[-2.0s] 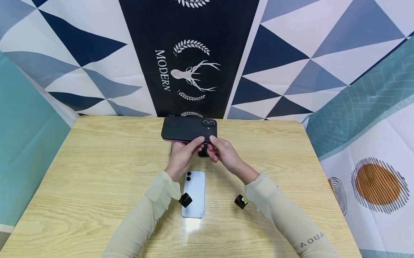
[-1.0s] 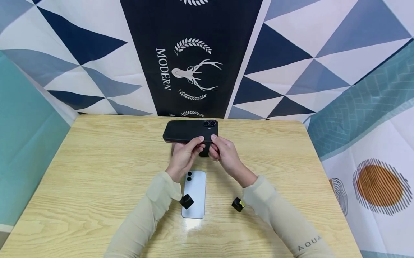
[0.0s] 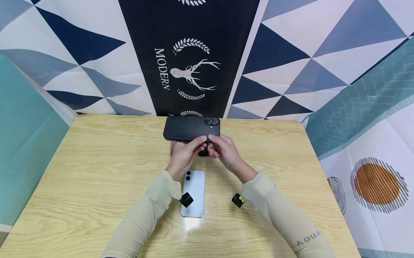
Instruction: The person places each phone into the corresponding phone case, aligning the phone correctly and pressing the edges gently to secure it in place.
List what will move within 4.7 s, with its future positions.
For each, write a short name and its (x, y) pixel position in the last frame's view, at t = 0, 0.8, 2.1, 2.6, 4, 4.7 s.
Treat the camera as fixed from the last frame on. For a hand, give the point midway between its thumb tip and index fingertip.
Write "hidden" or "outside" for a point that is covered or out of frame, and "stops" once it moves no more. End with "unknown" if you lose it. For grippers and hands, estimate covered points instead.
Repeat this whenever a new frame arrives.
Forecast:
phone in black case: (191, 128) (194, 126) (207, 128) stops
left hand: (210, 137) (203, 132) (196, 135) (196, 136) (197, 141) (195, 138)
right hand: (216, 140) (219, 130) (205, 142) (208, 141) (209, 140) (213, 141)

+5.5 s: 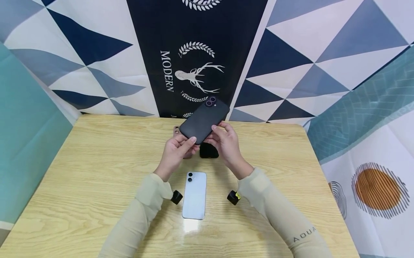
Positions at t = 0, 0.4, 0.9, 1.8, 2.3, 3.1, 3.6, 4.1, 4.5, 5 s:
phone in black case: (204, 120) (203, 131) (202, 135) (214, 135) (220, 133) (226, 135) (229, 137) (229, 138) stops
left hand: (202, 140) (195, 137) (196, 138) (209, 138) (216, 136) (222, 137) (225, 139) (226, 141) stops
right hand: (220, 126) (220, 129) (218, 131) (230, 133) (236, 132) (241, 133) (244, 135) (245, 137) stops

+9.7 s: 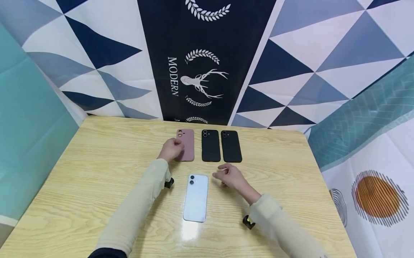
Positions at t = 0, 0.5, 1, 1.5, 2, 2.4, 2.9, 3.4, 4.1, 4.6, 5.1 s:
light blue phone: (196, 198) (196, 198) (196, 198) (196, 197) (195, 197) (196, 196) (198, 194) (204, 190) (209, 181) (209, 177) (211, 174)
left hand: (188, 143) (188, 143) (186, 148) (189, 151) (189, 151) (188, 150) (187, 150) (185, 150) (181, 147) stops
right hand: (223, 171) (215, 179) (211, 183) (207, 187) (207, 188) (209, 185) (207, 184) (212, 177) (220, 170) (224, 166) (226, 163)

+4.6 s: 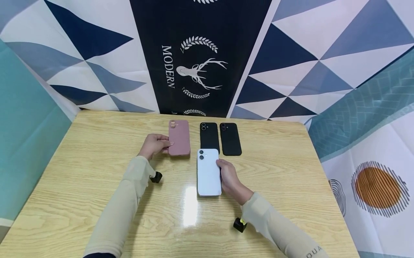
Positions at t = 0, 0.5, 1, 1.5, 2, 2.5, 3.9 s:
pink phone case: (179, 138) (182, 138) (184, 140) (188, 142) (193, 143) (196, 147) (204, 151)
light blue phone: (209, 172) (210, 168) (209, 165) (208, 161) (207, 158) (209, 156) (206, 153)
left hand: (178, 142) (180, 142) (183, 145) (186, 146) (191, 148) (194, 151) (202, 156)
right hand: (224, 160) (226, 157) (225, 153) (225, 149) (225, 146) (224, 145) (224, 141)

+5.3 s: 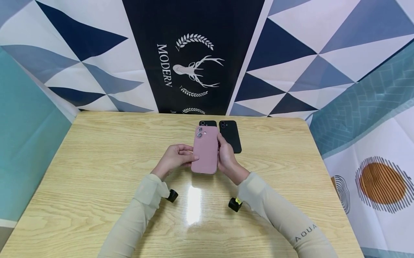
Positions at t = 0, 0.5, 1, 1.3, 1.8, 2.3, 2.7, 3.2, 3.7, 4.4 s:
pink phone case: (205, 150) (206, 151) (204, 161) (206, 162) (208, 162) (201, 148) (194, 140) (195, 138) (195, 138) (197, 135)
light blue phone: (205, 150) (206, 151) (204, 161) (206, 162) (208, 162) (201, 149) (194, 140) (195, 138) (195, 138) (197, 135)
left hand: (204, 154) (203, 154) (198, 142) (198, 146) (199, 147) (188, 141) (180, 137) (180, 135) (180, 137) (187, 135)
right hand: (221, 133) (215, 139) (208, 149) (207, 152) (207, 150) (218, 141) (219, 156) (221, 153) (217, 153) (215, 150)

